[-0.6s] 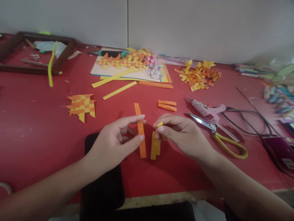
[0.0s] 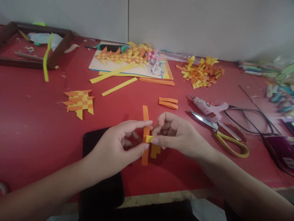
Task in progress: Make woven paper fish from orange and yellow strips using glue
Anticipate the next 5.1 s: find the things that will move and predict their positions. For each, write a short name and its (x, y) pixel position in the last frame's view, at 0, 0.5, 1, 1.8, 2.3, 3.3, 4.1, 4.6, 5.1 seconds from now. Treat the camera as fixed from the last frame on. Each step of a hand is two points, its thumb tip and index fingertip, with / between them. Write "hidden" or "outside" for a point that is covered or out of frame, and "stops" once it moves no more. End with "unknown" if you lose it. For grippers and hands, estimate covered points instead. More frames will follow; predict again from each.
folded yellow paper strip: (153, 139) (153, 139) (153, 138) (158, 138) (157, 137) (162, 135) (162, 137) (163, 138) (162, 135)
left hand: (148, 145)/(152, 123) (148, 147)/(155, 127) (148, 147)/(155, 127) (149, 145)/(156, 126) (147, 146)/(157, 127) (146, 136)/(143, 115) (146, 137)/(143, 121) (146, 138)/(142, 119) (145, 135)/(140, 116)
right hand: (151, 141)/(162, 127) (151, 143)/(163, 128) (150, 144)/(161, 128) (151, 144)/(158, 129) (149, 140)/(157, 128) (149, 137)/(157, 124) (150, 138)/(158, 126) stops

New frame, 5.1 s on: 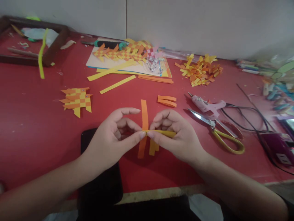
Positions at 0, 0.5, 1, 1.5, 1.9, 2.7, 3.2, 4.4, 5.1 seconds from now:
pink hot glue gun: (206, 106) (206, 106) (206, 106) (206, 106) (206, 106) (206, 106) (206, 106) (227, 114) (187, 135)
long orange paper strip: (145, 129) (145, 145) (136, 117) (136, 116) (139, 121) (140, 123) (143, 130) (138, 120) (136, 119)
folded yellow paper strip: (160, 133) (148, 139) (149, 127) (145, 133) (147, 138) (145, 142) (137, 143) (135, 140) (136, 139)
folded yellow paper strip: (152, 145) (152, 145) (152, 145) (152, 145) (146, 140) (156, 108) (156, 116) (152, 120) (152, 120)
folded yellow paper strip: (157, 147) (157, 147) (157, 147) (160, 143) stops
left hand: (144, 132)/(139, 114) (138, 132)/(146, 135) (135, 119)/(135, 115) (134, 116)/(136, 115) (139, 124)/(136, 117) (141, 125)/(138, 123) (142, 129)/(141, 126) (135, 120)/(130, 116) (134, 121)/(131, 117)
right hand: (148, 133)/(156, 125) (150, 131)/(152, 127) (155, 136)/(150, 134) (156, 138)/(152, 134) (155, 131)/(154, 134) (164, 114)/(161, 109) (162, 115)/(156, 109) (203, 120)/(199, 114) (177, 133)/(177, 129)

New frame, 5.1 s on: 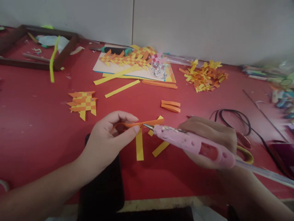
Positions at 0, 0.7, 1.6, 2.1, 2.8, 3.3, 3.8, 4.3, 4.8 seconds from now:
pink hot glue gun: (193, 144) (193, 143) (191, 143) (209, 120) (217, 116) stops
long orange paper strip: (140, 124) (141, 124) (139, 124) (140, 124) (145, 125) (150, 134) (155, 146) (151, 135) (144, 124)
folded yellow paper strip: (140, 145) (140, 144) (140, 144) (139, 143) (141, 141) (144, 153) (144, 161) (140, 155) (135, 146)
folded yellow paper strip: (156, 125) (156, 125) (156, 125) (156, 125) (155, 128) (162, 124) (156, 137) (155, 132) (145, 121)
left hand: (138, 126)/(135, 123) (138, 129)/(136, 124) (138, 128)/(134, 124) (138, 126)/(136, 123) (141, 126)/(139, 122) (147, 134)/(146, 133) (151, 143)/(153, 143) (147, 134)/(146, 131) (144, 124)/(138, 121)
right hand: (182, 140)/(182, 136) (184, 137)/(185, 138) (184, 138)/(186, 139) (210, 124)/(203, 116) (161, 125)/(155, 121) (163, 123)/(162, 124) (156, 140)/(158, 140) (166, 135)/(164, 123) (165, 130)/(165, 126)

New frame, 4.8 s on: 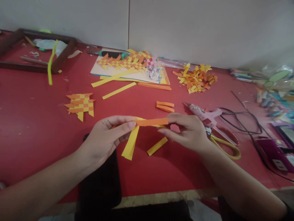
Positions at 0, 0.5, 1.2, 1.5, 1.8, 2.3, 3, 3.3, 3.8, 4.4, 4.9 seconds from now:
long orange paper strip: (139, 123) (145, 135) (141, 130) (140, 127) (141, 126) (145, 133) (149, 135) (149, 135) (148, 132) (150, 130) (149, 129)
folded yellow paper strip: (131, 143) (141, 154) (150, 146) (148, 140) (150, 140) (154, 143) (156, 144) (157, 146) (155, 144) (157, 146) (155, 151)
folded yellow paper strip: (139, 119) (165, 119) (163, 110) (169, 110) (154, 123) (146, 131) stops
left hand: (139, 123)/(134, 120) (144, 134)/(141, 132) (142, 131)/(137, 131) (141, 130)/(139, 124) (143, 128)/(140, 126) (143, 135)/(142, 135) (144, 137)/(145, 136) (145, 139)/(145, 139) (146, 137)/(142, 137) (150, 137)/(145, 138) (147, 134)/(143, 137)
right hand: (160, 129)/(159, 125) (161, 118)/(163, 116) (166, 116)/(172, 115) (170, 114)/(172, 104) (158, 130)/(161, 125) (154, 139)/(169, 140) (150, 139)/(175, 133) (151, 137)/(175, 133) (154, 134)/(167, 127) (153, 133)/(167, 129) (155, 135)/(166, 135)

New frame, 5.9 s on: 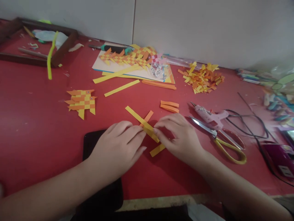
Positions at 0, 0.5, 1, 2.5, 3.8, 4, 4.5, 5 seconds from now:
long orange paper strip: (142, 124) (143, 123) (143, 123) (143, 123) (143, 123) (143, 123) (145, 128) (149, 132)
folded yellow paper strip: (151, 135) (152, 134) (152, 134) (152, 134) (152, 134) (152, 134) (149, 139) (144, 142)
folded yellow paper strip: (143, 123) (143, 121) (143, 121) (143, 121) (143, 121) (143, 121) (152, 124) (151, 124)
left hand: (144, 144)/(144, 133) (147, 149)/(144, 133) (146, 150)/(145, 131) (146, 150)/(145, 131) (139, 142)/(147, 129) (135, 135)/(138, 128) (144, 137)/(140, 123) (146, 134)/(145, 134)
right hand: (156, 129)/(154, 130) (151, 125)/(141, 124) (151, 126)/(142, 123) (160, 124)/(151, 123) (156, 129)/(146, 126) (159, 120)/(152, 115) (155, 127)/(149, 117) (154, 131)/(153, 129)

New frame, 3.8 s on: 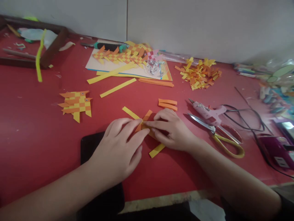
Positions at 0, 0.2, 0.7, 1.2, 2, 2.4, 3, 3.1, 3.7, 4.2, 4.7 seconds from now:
long orange paper strip: (142, 123) (142, 123) (144, 129) (148, 133) (151, 128) (153, 127) (146, 131) (150, 135) (162, 131) (153, 138) (150, 116)
folded yellow paper strip: (151, 133) (151, 133) (149, 140) (143, 144) (143, 143) (144, 140) (135, 149) (136, 150) (155, 141) (159, 155) (160, 136)
folded yellow paper strip: (141, 121) (141, 121) (151, 124) (150, 124) (148, 137) (148, 146) (143, 147) (145, 150) (157, 139) (166, 153) (162, 130)
left hand: (138, 143)/(145, 129) (134, 136)/(137, 128) (143, 137)/(139, 124) (145, 134)/(144, 135) (152, 137)/(130, 102) (150, 136)/(131, 108) (150, 132)/(136, 108) (152, 132)/(138, 108) (146, 127)/(147, 118) (157, 139)/(152, 128) (147, 123)/(142, 116)
right hand: (155, 128)/(145, 126) (158, 119)/(151, 114) (153, 126)/(147, 117) (153, 131)/(152, 130) (157, 128)/(158, 132) (158, 130)/(163, 135) (158, 128)/(153, 132) (159, 132)/(153, 128) (164, 137)/(164, 139) (160, 140)/(166, 146) (174, 119)/(173, 102)

